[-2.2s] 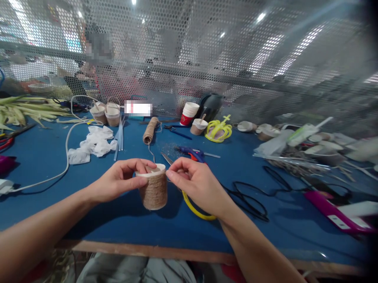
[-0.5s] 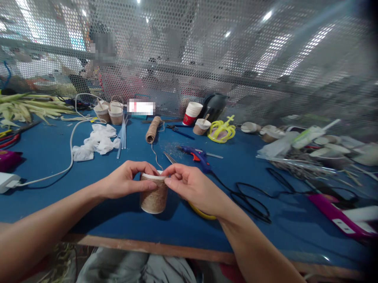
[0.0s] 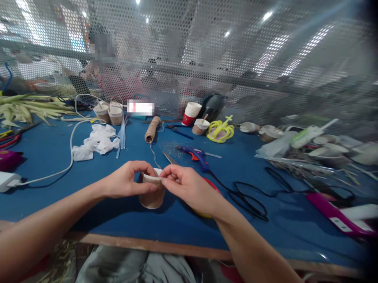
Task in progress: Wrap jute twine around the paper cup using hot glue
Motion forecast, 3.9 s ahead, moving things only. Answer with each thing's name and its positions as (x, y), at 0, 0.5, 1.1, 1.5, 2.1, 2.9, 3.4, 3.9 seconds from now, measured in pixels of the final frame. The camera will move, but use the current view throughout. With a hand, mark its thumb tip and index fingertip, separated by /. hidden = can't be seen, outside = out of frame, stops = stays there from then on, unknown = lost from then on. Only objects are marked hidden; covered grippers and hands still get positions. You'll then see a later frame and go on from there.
twine-wrapped paper cup: (152, 191) (155, 193) (156, 191) (156, 190) (150, 174) (149, 176) (151, 172) (151, 172)
blue hot glue gun: (196, 155) (196, 155) (196, 155) (196, 155) (196, 155) (195, 150) (195, 162) (189, 171)
left hand: (156, 187)/(155, 182) (156, 184)/(153, 182) (158, 186)/(157, 186) (155, 182)/(156, 185) (148, 167)/(146, 172) (145, 175)/(146, 179) (148, 166)/(146, 172) (148, 165)/(146, 171)
right hand: (162, 180)/(160, 182) (164, 178)/(162, 180) (162, 180)/(162, 182) (161, 180)/(161, 184) (173, 173)/(166, 178) (194, 151)/(195, 149) (181, 170)/(178, 169) (181, 178)/(188, 191)

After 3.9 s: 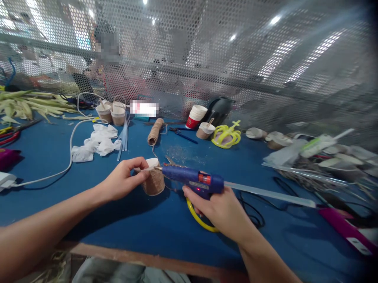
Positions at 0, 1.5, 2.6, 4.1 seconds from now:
blue hot glue gun: (194, 179) (195, 179) (201, 182) (204, 186)
right hand: (185, 188)/(192, 202) (189, 185)/(183, 186) (194, 185)/(189, 191) (190, 192)/(190, 198)

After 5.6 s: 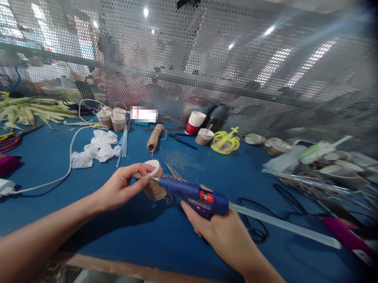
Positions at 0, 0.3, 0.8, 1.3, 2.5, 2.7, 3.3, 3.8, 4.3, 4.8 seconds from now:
twine-wrapped paper cup: (154, 182) (156, 183) (157, 185) (152, 177) (155, 199) (156, 202) (154, 220) (155, 208) (152, 205) (151, 205)
blue hot glue gun: (195, 197) (204, 191) (204, 181) (197, 159) (197, 167) stops
left hand: (148, 179)/(145, 185) (147, 180)/(143, 187) (147, 181)/(143, 187) (144, 172)/(139, 179) (151, 190)/(146, 196) (152, 191)/(146, 197) (147, 198)/(142, 201) (151, 209)/(149, 199) (156, 200)/(151, 200) (152, 200)/(151, 198)
right hand: (185, 205)/(182, 209) (190, 197)/(187, 204) (190, 187)/(199, 206) (194, 161)/(193, 166) (168, 181)/(171, 187) (169, 182)/(172, 188) (168, 191)/(169, 195) (166, 191)/(167, 196) (160, 191)/(156, 192) (162, 193)/(158, 196)

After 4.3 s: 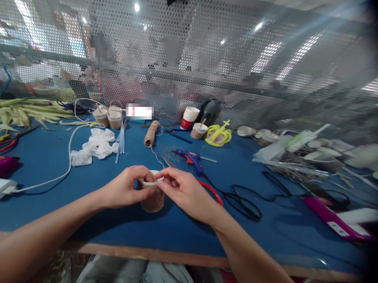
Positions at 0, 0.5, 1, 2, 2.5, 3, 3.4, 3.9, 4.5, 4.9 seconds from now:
twine-wrapped paper cup: (152, 194) (151, 194) (150, 194) (147, 158) (156, 167) (153, 173) stops
blue hot glue gun: (191, 158) (191, 158) (191, 158) (191, 158) (190, 156) (197, 165) (187, 177) stops
left hand: (155, 189)/(151, 190) (152, 189)/(151, 188) (152, 185)/(148, 189) (140, 167)/(140, 172) (145, 173)/(145, 178) (150, 168)/(144, 172) stops
right hand: (159, 181)/(155, 182) (161, 183)/(157, 186) (157, 183)/(153, 182) (170, 170)/(167, 172) (190, 157)/(192, 154) (184, 173)/(183, 175) (177, 185)/(177, 185) (177, 184)/(176, 185) (183, 186)/(173, 186) (190, 188)/(172, 185)

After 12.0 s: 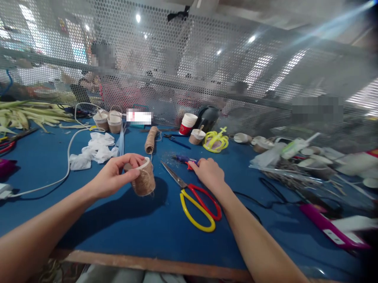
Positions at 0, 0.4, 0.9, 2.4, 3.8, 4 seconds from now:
twine-wrapped paper cup: (143, 178) (143, 182) (147, 194) (148, 202) (127, 154) (138, 165)
left hand: (141, 171)/(135, 175) (142, 175)/(137, 179) (148, 183)/(139, 188) (149, 192)/(147, 193) (127, 153)/(123, 158) (135, 161)/(132, 167)
right hand: (186, 160)/(195, 169) (150, 182)/(156, 186) (161, 176)/(167, 186) (160, 186)/(154, 187) (152, 224)/(145, 224) (160, 200)/(155, 193)

